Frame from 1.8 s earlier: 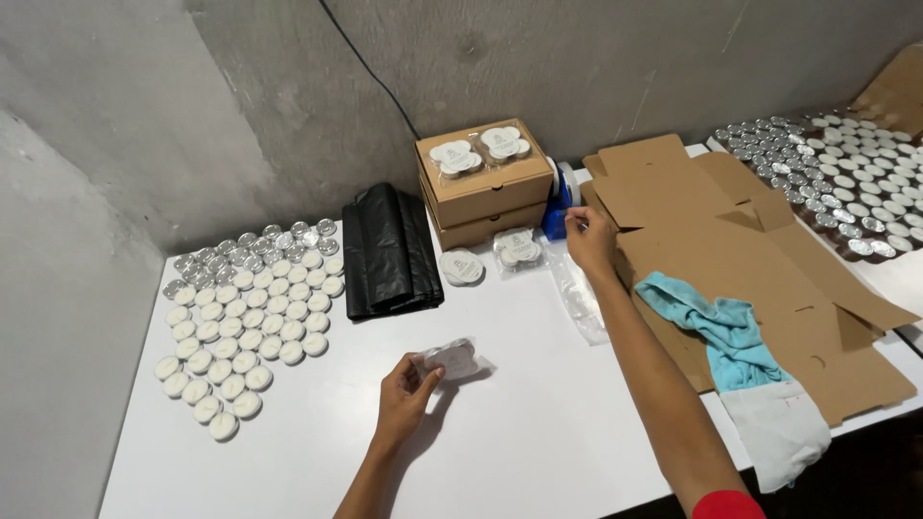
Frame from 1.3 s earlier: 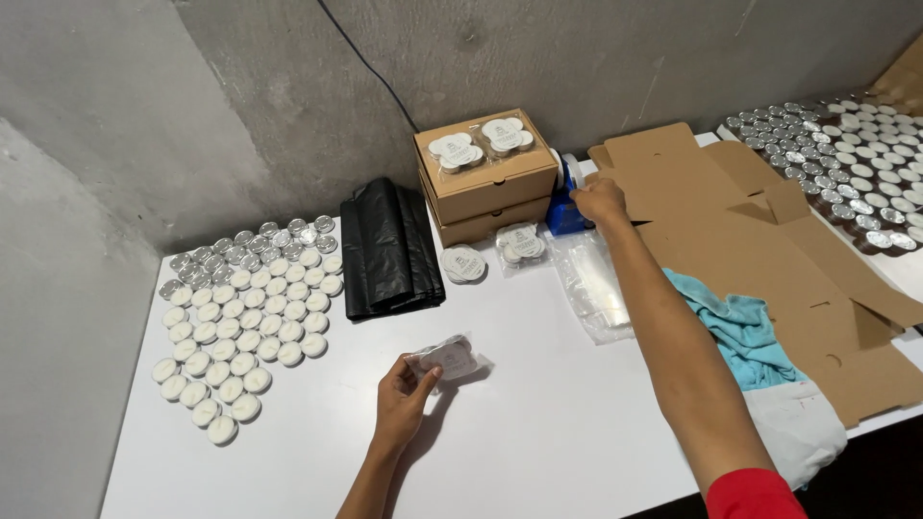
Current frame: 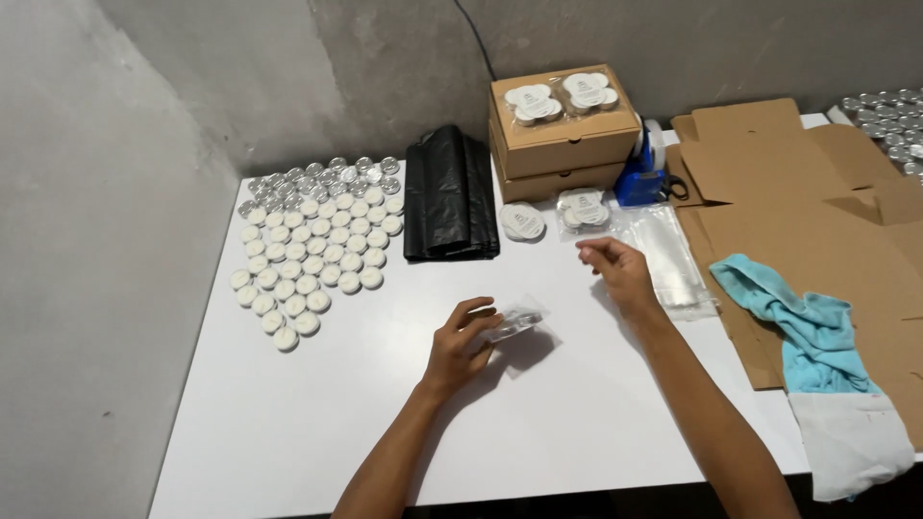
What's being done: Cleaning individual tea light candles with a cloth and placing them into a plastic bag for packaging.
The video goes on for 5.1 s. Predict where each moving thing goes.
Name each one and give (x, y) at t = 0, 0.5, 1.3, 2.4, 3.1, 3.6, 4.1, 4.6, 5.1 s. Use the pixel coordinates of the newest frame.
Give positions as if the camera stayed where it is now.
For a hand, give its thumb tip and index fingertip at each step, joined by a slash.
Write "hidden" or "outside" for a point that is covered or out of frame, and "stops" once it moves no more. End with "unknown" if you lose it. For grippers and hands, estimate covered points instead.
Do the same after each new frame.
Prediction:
clear plastic pack of tea lights with label: (513, 321) (522, 337) (526, 334) (524, 331) (527, 331) (527, 332) (526, 336) (530, 344) (512, 318)
left hand: (496, 337)/(498, 324) (519, 340)/(522, 339) (528, 355)/(529, 354) (518, 350)/(526, 343) (520, 345)/(527, 342) (521, 351)/(529, 346) (521, 358)/(527, 356) (521, 352)/(525, 347) (500, 331)/(491, 312)
right hand: (581, 252)/(579, 245) (531, 331)/(528, 302) (532, 336)/(539, 324) (536, 328)/(534, 300) (547, 314)/(546, 311) (533, 326)/(530, 329) (526, 339)/(525, 328) (534, 330)/(519, 326) (526, 325)/(526, 306)

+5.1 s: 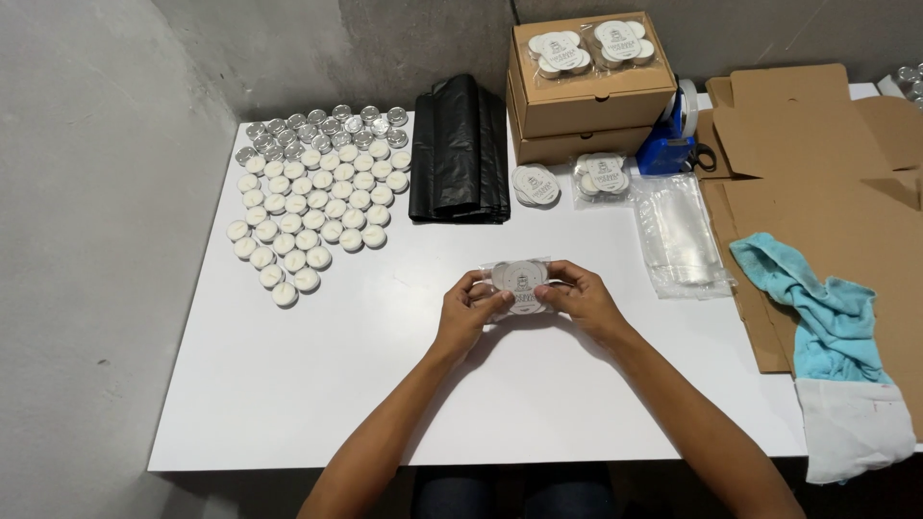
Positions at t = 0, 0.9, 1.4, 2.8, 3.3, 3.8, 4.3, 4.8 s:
clear plastic pack of tea lights with label: (519, 285) (517, 285) (518, 284) (610, 171) stops
turquoise and white cloth: (834, 339) (834, 339) (834, 339) (834, 339) (834, 339) (834, 339) (808, 326) (730, 372)
left hand: (506, 298)/(496, 277) (493, 277)/(504, 270) (506, 292)/(501, 268) (491, 284)/(501, 278) (491, 282)/(503, 277) (491, 281)/(503, 278) (489, 279)/(501, 277) (441, 264)/(442, 259)

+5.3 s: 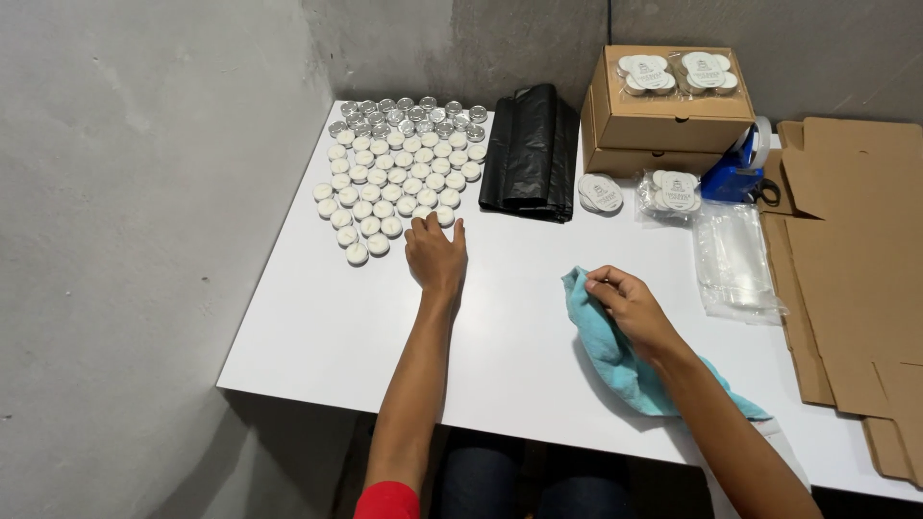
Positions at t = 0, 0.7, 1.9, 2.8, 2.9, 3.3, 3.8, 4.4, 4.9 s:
turquoise and white cloth: (642, 378) (617, 353) stops
white tea light candle: (444, 216) (479, 222) (557, 267) (557, 267) (562, 266) (561, 265) (562, 269) stops
left hand: (457, 223)/(434, 218) (485, 237)/(469, 215) (560, 282)/(548, 254) (560, 281)/(555, 251) (560, 280)/(554, 250) (561, 279)/(554, 249) (559, 283)/(554, 254) stops
right hand: (588, 283)/(580, 284) (578, 258)/(571, 255) (564, 282)/(565, 257) (566, 280)/(568, 259) (563, 279)/(567, 252) (562, 282)/(565, 256) (566, 287)/(569, 264) (564, 285)/(566, 259) (569, 287)/(568, 266)

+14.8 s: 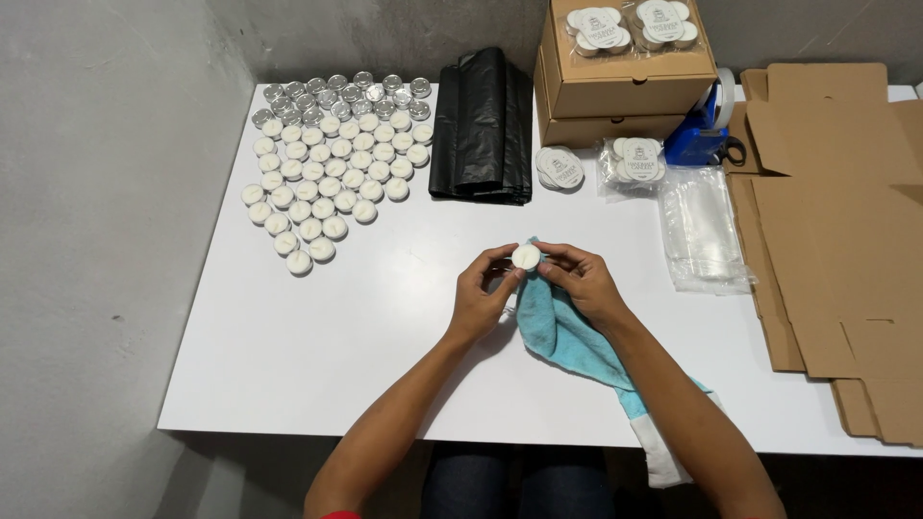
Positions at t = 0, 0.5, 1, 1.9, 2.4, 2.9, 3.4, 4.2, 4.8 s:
right hand: (537, 268)/(534, 242) (542, 264)/(537, 244) (537, 268)/(533, 250) (537, 271)/(538, 241) (550, 259)/(546, 243) (541, 263)/(535, 249) (530, 278)/(528, 248) (550, 257)/(547, 258) (535, 272)/(536, 250)

